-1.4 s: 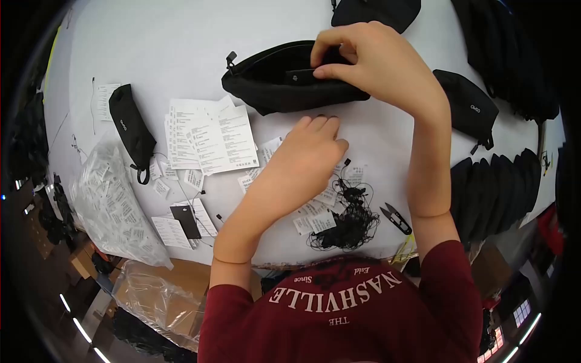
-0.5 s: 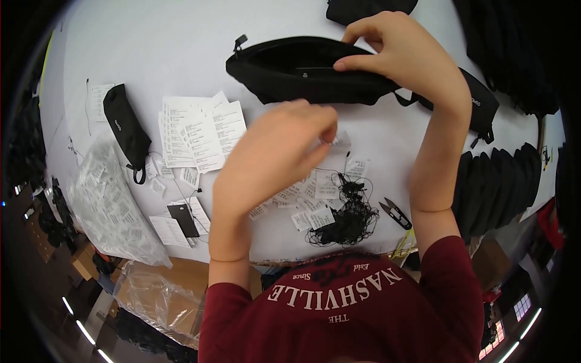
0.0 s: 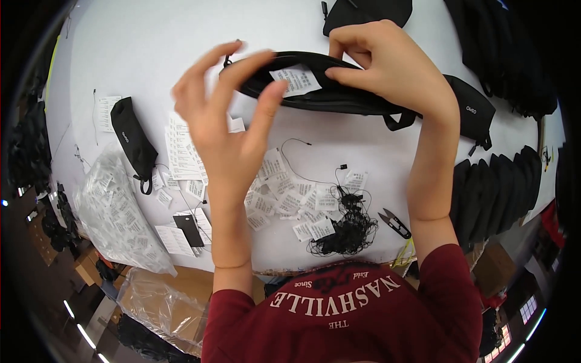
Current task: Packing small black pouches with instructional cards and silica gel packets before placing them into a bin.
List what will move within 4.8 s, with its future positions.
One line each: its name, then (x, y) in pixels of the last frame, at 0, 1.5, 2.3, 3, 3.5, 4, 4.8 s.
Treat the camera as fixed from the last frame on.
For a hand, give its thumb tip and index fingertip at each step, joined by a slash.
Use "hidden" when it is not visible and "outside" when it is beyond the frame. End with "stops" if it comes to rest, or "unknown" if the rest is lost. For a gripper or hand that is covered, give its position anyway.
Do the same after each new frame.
black OSMO zip pouch: (313, 86) (264, 100) (244, 106) (252, 142) (217, 139) (186, 139) (222, 75)
left hand: (284, 86)/(266, 61) (289, 119)/(279, 62) (254, 79)/(235, 56) (250, 95)/(264, 72) (201, 84)/(213, 66) (155, 89)/(168, 72) (209, 93)/(165, 69)
right hand: (336, 73)/(350, 60) (319, 24)/outside (296, 58)/(293, 48) (291, 90)/(289, 76) (263, 168)/(258, 155) (272, 199)/(270, 183) outside

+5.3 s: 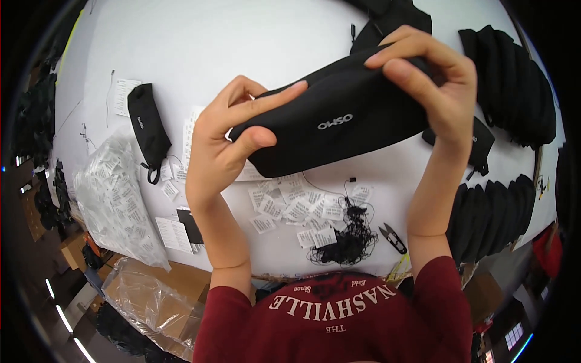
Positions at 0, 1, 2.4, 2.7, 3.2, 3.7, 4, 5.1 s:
black OSMO zip pouch: (331, 118) (458, 90) stops
black and white folded instruction card: hidden (236, 147) (214, 132) (198, 116) (228, 103) (267, 120) (269, 118) (288, 132)
black hang tag string: (313, 184) (306, 182) (335, 131) (346, 124) (381, 99) (375, 128) (326, 95) (314, 99)
left hand: (285, 143)/(294, 90) (315, 157)/(315, 149) (214, 142)/(181, 135) (193, 121)/(166, 126) (184, 96)/(202, 64) (250, 96)/(264, 84) (288, 97)/(270, 75) (286, 102)/(293, 103)
right hand: (387, 70)/(378, 67) (372, 69)/(366, 74) (330, 91)/(339, 88) (339, 67)/(341, 68) (397, 120)/(390, 125) (331, 86)/(331, 89) (315, 98)/(328, 99) (320, 100)/(329, 91)

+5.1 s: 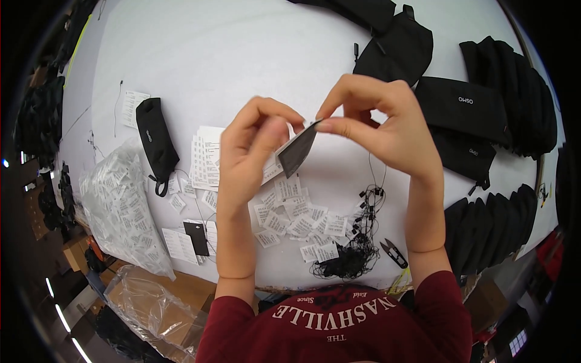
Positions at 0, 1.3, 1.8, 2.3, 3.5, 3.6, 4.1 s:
black OSMO zip pouch: (396, 50) (381, 17) (381, 2) (344, 51) (281, 48) (280, 47) (279, 53)
black and white folded instruction card: (295, 152) (489, 121) (428, 154) (426, 114) (308, 104) (316, 94) (335, 105)
black hang tag string: (320, 121) (512, 90) (412, 99) (423, 86) (313, 84) (322, 80) (339, 100)
left hand: (293, 124)/(300, 125) outside (357, 9)/outside (357, 89)/(361, 75) (283, 93)/(281, 85) (275, 87)/(273, 81) (317, 108)/(314, 103)
right hand: (326, 122)/(335, 112) (519, 111)/(508, 106) (420, 126)/(418, 125) (434, 106)/(434, 107) (326, 94)/(325, 87) (330, 91)/(330, 82) (354, 93)/(352, 77)

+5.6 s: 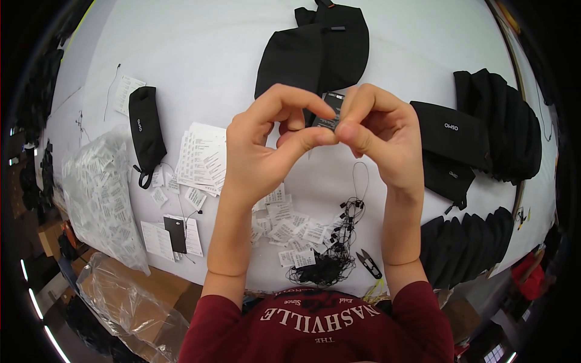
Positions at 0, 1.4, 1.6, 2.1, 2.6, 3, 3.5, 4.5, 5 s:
black OSMO zip pouch: (290, 64) (362, 139) (334, 84) (285, 89) (287, 93) (315, 111) (314, 114) (313, 126) (298, 127)
black and white folded instruction card: (330, 109) (399, 199) (392, 137) (438, 111) (457, 98) (425, 77) (412, 79) (315, 128) (305, 129)
black hang tag string: (336, 130) (419, 214) (416, 170) (397, 90) (400, 84) (397, 115) (396, 107) hidden hidden
left hand: (331, 129)/(321, 120) (324, 145)/(343, 131) (303, 111)/(300, 100) (273, 103)/(263, 97) (281, 111)/(264, 106) (309, 129)/(291, 118) (305, 130)/(287, 120) (294, 120)/(291, 114) (269, 195)/(273, 175)
right hand: (337, 131)/(346, 132) (395, 149)/(402, 138) (392, 156)/(395, 85) (425, 118)/(426, 87) (454, 109)/(457, 109) (437, 68)/(427, 89) (417, 73)/(401, 75) (339, 121)/(347, 103) (337, 129)/(348, 108)

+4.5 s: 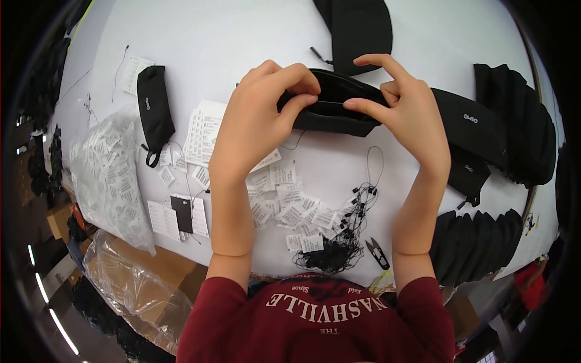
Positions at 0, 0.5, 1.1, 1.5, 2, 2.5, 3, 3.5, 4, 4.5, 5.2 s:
black OSMO zip pouch: (327, 104) (311, 102) (319, 111) (305, 102) (317, 102) (285, 130) (314, 161) (265, 135) (270, 100) (313, 88) (341, 111)
left hand: (306, 97)/(304, 90) (278, 175)/(283, 154) (327, 123)/(323, 100) (344, 135)/(351, 100) (331, 98)/(318, 60) (213, 71)/(238, 58) (304, 83)/(316, 87) (209, 65)/(226, 58) (177, 68)/(207, 49) (271, 105)/(259, 60) (307, 113)/(312, 76)
right hand: (354, 101)/(363, 83) (352, 109)/(364, 89) (355, 118)/(363, 99) (355, 105)/(361, 99) (354, 102)/(368, 95) (341, 140)/(346, 120) (342, 99)/(349, 92) (323, 194)/(327, 172) (335, 125)/(333, 94) (399, 57)/(370, 65) (394, 95)/(391, 72)

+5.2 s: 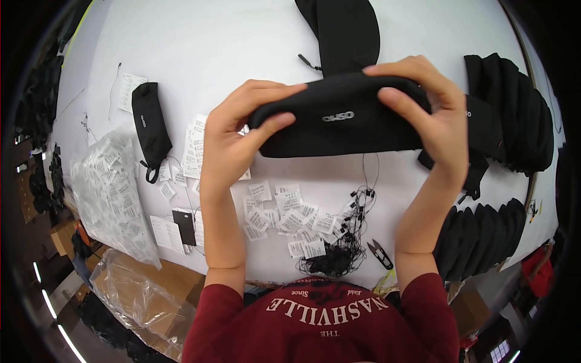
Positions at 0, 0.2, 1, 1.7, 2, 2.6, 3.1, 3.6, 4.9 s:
black OSMO zip pouch: (338, 116) (451, 111) stops
black OSMO zip pouch: (345, 33) (345, 33) (345, 33) (345, 33) (345, 33) (345, 33) (345, 33) (351, 26) (316, 54)
black and white folded instruction card: (198, 145) (198, 145) (218, 151) (181, 126) (212, 122) (250, 143) (293, 163) (416, 116) (341, 136)
black hang tag string: (292, 149) (292, 149) (314, 128) (292, 128) (293, 101) (319, 125) (301, 145) (430, 92) (329, 112)
left hand: (301, 123)/(305, 85) (297, 140)/(294, 111) (207, 151)/(182, 140) (185, 119)/(176, 121) (248, 119)/(229, 94) (287, 129)/(284, 118) (292, 137)/(290, 139) (351, 39)/(325, 27) (312, 110)/(310, 105)
right hand: (388, 99)/(384, 75) (501, 117)/(498, 106) (348, 125)/(353, 120) (304, 131)/(312, 130) (308, 107)/(311, 107) (309, 118)/(317, 108) (305, 143)/(314, 144) (400, 111)/(400, 115) (338, 115)/(337, 113)

